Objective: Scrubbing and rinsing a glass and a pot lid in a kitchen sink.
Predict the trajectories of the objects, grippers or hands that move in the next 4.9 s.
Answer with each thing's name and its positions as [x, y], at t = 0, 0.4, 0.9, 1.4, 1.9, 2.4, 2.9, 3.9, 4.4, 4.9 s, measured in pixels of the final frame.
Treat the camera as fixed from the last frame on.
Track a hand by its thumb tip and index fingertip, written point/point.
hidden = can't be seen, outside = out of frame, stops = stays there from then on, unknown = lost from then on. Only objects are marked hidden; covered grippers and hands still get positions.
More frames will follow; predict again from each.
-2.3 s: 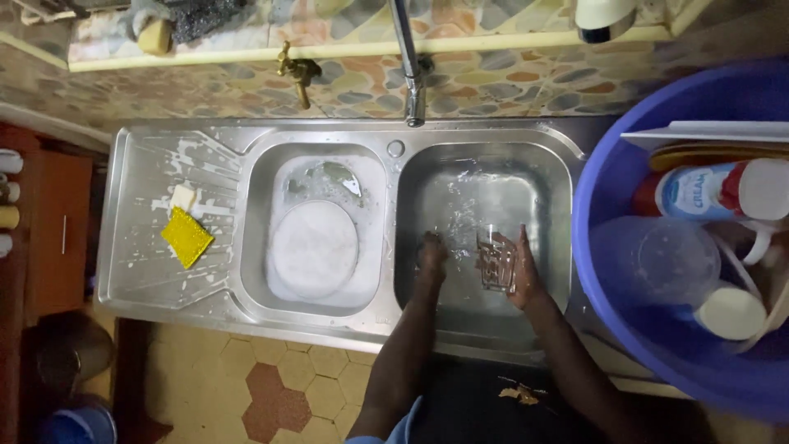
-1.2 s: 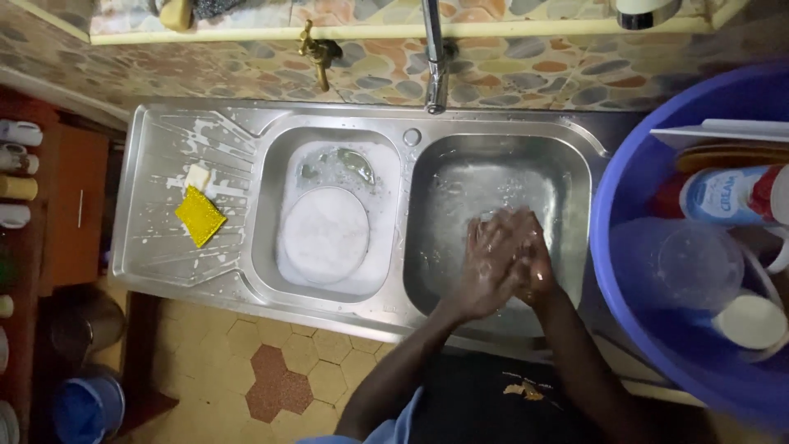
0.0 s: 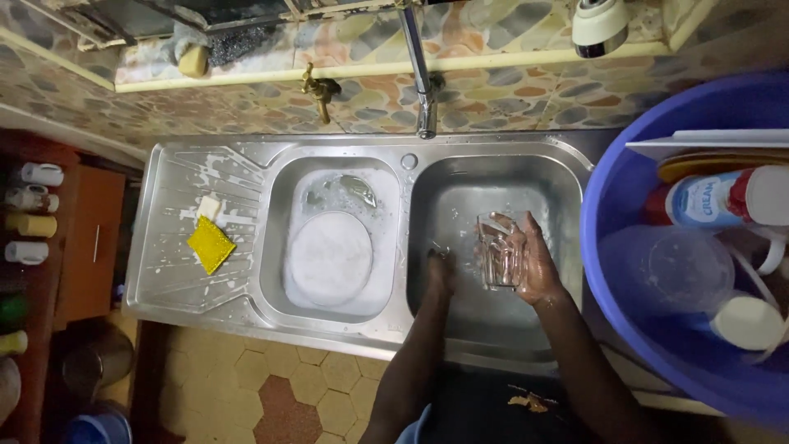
clear drinking glass: [499, 255] [506, 257] [496, 268] [487, 278] [516, 252] [504, 257] [461, 268] [472, 255] [481, 264] [511, 247]
left hand: [449, 234]/[448, 242] [502, 256]/[506, 261] [515, 259]/[497, 213] [493, 222]/[480, 251] [453, 239]/[457, 243] [484, 228]/[492, 236] [481, 260]/[460, 257] [485, 276]/[472, 237] [494, 281]/[481, 237] [512, 262]/[494, 223]
right hand: [528, 212]/[489, 215] [519, 219]/[494, 216] [517, 212]/[477, 225] [497, 229]/[467, 242] [536, 218]/[500, 221] [522, 221]/[498, 232] [529, 236]/[526, 250] [485, 264]/[480, 246] [486, 249]/[490, 243] [512, 242]/[492, 231]

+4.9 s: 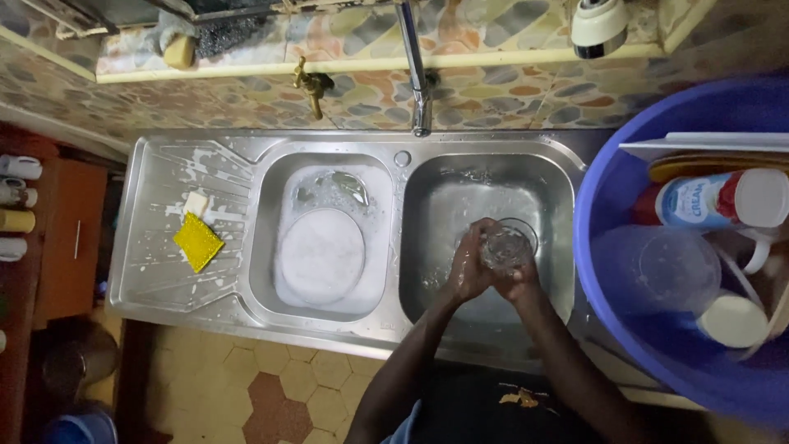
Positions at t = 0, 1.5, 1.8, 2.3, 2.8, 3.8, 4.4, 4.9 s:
clear drinking glass: [508, 245] [505, 255] [500, 259] [507, 233] [509, 268] hidden [502, 275] [522, 254]
left hand: [509, 260]/[492, 222] [512, 283]/[515, 278] [509, 271]/[516, 271] [481, 224]/[489, 233] [469, 219]/[478, 224] [506, 257]/[492, 230] [488, 216]/[495, 236] [448, 242]/[459, 231]
right hand: [509, 241]/[489, 229] [514, 231]/[510, 228] [507, 230]/[499, 231] [550, 229]/[506, 225] [519, 244]/[505, 238] [504, 246]/[487, 246] [510, 248]/[488, 252] [544, 229]/[518, 234]

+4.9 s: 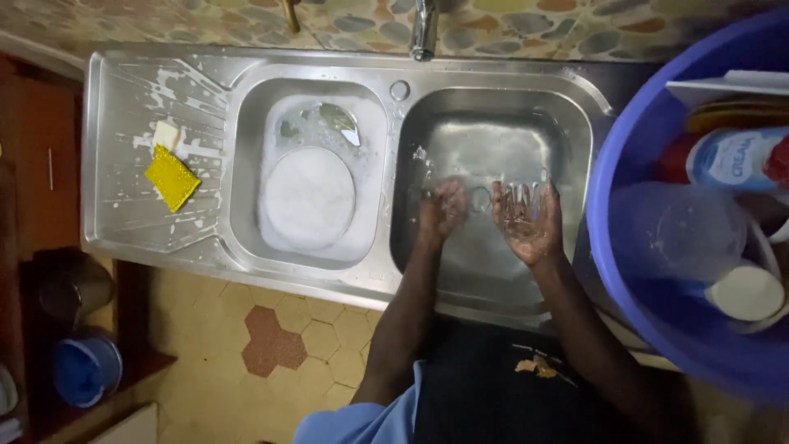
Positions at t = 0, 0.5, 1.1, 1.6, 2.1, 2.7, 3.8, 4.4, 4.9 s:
clear drinking glass: [520, 205] [504, 193] [512, 228] [498, 227] [506, 213] [463, 206] [482, 193] [515, 196] [511, 200]
left hand: [442, 187]/[455, 175] [523, 225]/[522, 189] [497, 186]/[495, 194] [482, 162]/[488, 175] [447, 171]/[465, 170] [488, 221]/[460, 192] [498, 214]/[479, 175] [439, 182]/[449, 178] [514, 232]/[518, 219]
right hand: [548, 178]/[518, 183] [541, 218]/[513, 178] [531, 193]/[494, 206] [515, 197]/[484, 195] [529, 186]/[498, 191] [511, 172]/[477, 177] [516, 198]/[481, 215] [536, 167]/[522, 171] [523, 181]/[512, 188]

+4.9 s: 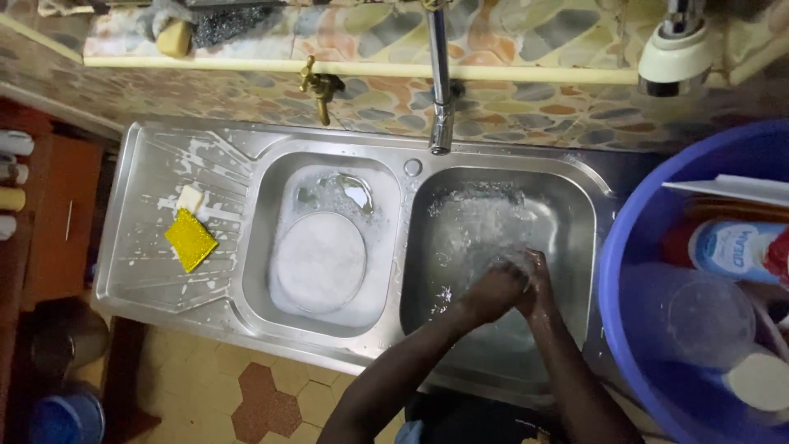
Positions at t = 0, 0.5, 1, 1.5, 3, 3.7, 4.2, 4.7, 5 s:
clear drinking glass: [518, 264] [515, 262] [521, 266] [532, 250] [471, 284] [501, 271] [502, 270] [521, 263] [510, 259]
left hand: [522, 296]/[525, 282] [524, 297]/[522, 285] [498, 258]/[513, 266] [449, 235]/[463, 232] [494, 267]/[467, 258] [514, 289]/[493, 248] [464, 252]/[478, 258] [517, 258]/[520, 247] [479, 263]/[480, 271]
right hand: [528, 246]/[518, 252] [526, 241]/[514, 244] [543, 238]/[528, 240] [517, 250]/[533, 245] [517, 239]/[501, 247] [514, 259]/[488, 270] [513, 252]/[530, 239] [512, 256]/[530, 238] [504, 260]/[538, 234]

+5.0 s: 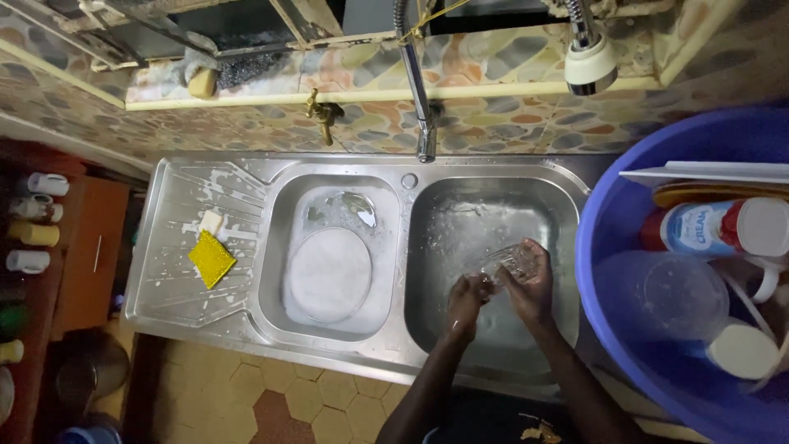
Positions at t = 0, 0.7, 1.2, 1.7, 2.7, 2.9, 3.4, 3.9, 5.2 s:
clear drinking glass: [508, 265] [518, 300] [510, 282] [509, 282] [507, 282] [492, 292] [510, 282] [514, 281] [473, 296]
left hand: [479, 271]/[481, 279] [498, 234]/[507, 241] [466, 237]/[484, 237] [520, 271]/[516, 242] [483, 247]/[486, 264] [487, 244]/[483, 269] [450, 252]/[466, 259] [485, 278]/[502, 269] [488, 280]/[462, 272]
right hand: [501, 266]/[532, 240] [516, 262]/[512, 252] [527, 251]/[517, 262] [515, 244]/[501, 245] [518, 252]/[490, 250] [493, 258]/[485, 256] [525, 245]/[507, 248] [526, 255]/[520, 248] [543, 247]/[524, 256]

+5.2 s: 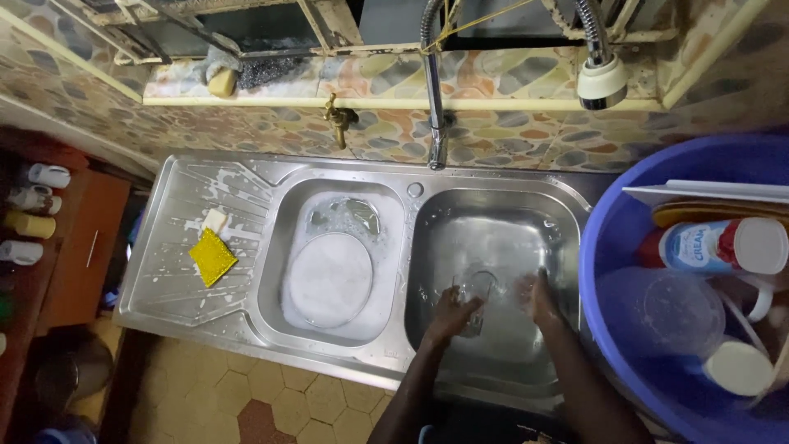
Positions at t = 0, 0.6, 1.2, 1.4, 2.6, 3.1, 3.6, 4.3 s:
clear drinking glass: [469, 311] [480, 302] [504, 299] [515, 295] [484, 305] [494, 262] [626, 249] hidden
left hand: [484, 296]/[458, 287] [489, 283]/[479, 276] [488, 283]/[489, 307] [457, 260]/[470, 273] [499, 337]/[477, 291] [497, 292]/[470, 243] [615, 280]/[629, 236] [639, 234]/[653, 218]
right hand: [538, 266]/[520, 275] [508, 273]/[508, 259] [531, 273]/[509, 276] [545, 274]/[518, 272] [506, 278]/[478, 286] [514, 302]/[492, 291] [530, 323]/[510, 313] [533, 329]/[522, 321]

